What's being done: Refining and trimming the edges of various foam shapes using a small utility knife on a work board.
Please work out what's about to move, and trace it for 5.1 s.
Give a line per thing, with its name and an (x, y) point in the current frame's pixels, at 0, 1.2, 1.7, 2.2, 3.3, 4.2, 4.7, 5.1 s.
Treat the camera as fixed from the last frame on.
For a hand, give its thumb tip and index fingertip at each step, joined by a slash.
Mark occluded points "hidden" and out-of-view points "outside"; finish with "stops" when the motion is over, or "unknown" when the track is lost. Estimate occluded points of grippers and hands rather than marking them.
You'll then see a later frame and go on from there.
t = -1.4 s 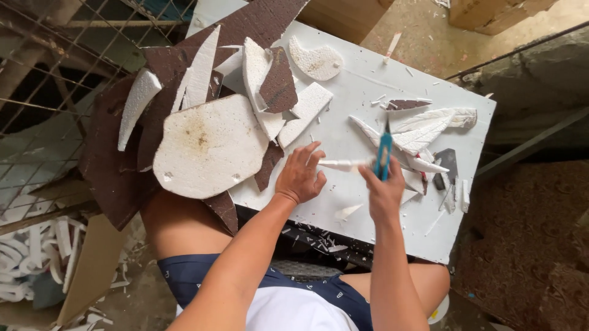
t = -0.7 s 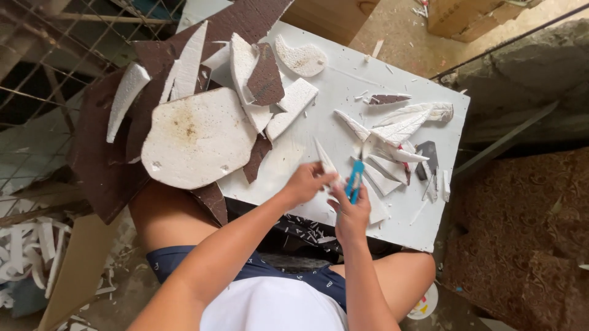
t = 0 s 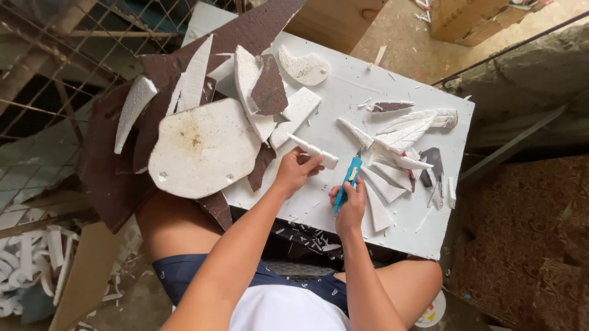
blue utility knife: (348, 182) (315, 191) (314, 186) (312, 186) (305, 176) (342, 198) (326, 196) (324, 191)
right hand: (347, 183)/(348, 173) (314, 192)/(320, 175) (314, 186)/(320, 169) (313, 186)/(318, 169) (306, 175)/(311, 158) (343, 198)/(354, 181) (326, 196)/(335, 176) (325, 188)/(332, 170)

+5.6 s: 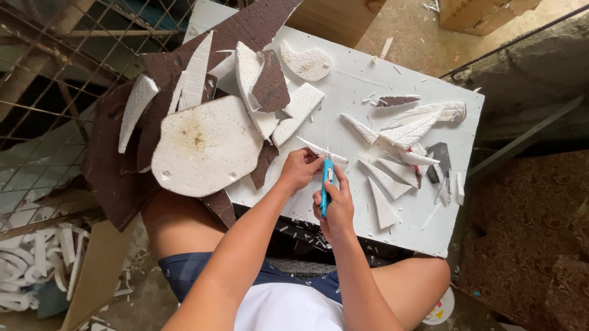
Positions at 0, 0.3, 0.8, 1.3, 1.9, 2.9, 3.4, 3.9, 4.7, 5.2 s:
blue utility knife: (327, 184) (325, 184) (345, 188) (351, 197) (335, 194) (337, 192) (334, 188) (332, 188) (346, 188) (337, 189)
right hand: (327, 182)/(334, 165) (326, 183)/(332, 166) (347, 187)/(357, 169) (350, 195)/(363, 177) (335, 194)/(344, 174) (336, 191)/(344, 173) (334, 186)/(341, 170) (332, 186)/(337, 169) (343, 200)/(349, 178) (335, 202)/(340, 181)

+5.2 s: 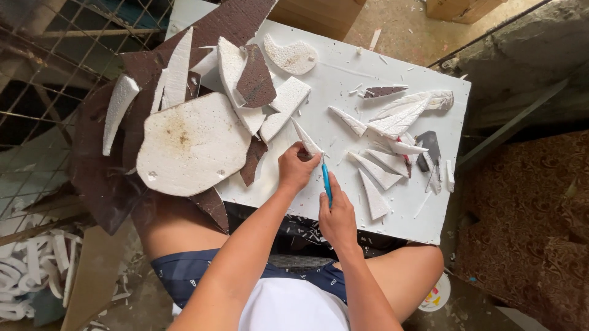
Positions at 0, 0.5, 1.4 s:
blue utility knife: (327, 182) (329, 179) (405, 219)
slim tapered white foam piece: (307, 140) (310, 138) (324, 192)
left hand: (319, 157)/(310, 150) (320, 157)/(311, 149) (323, 202)/(327, 204)
right hand: (325, 195)/(330, 173) (329, 191)/(333, 172) (393, 222)/(395, 217)

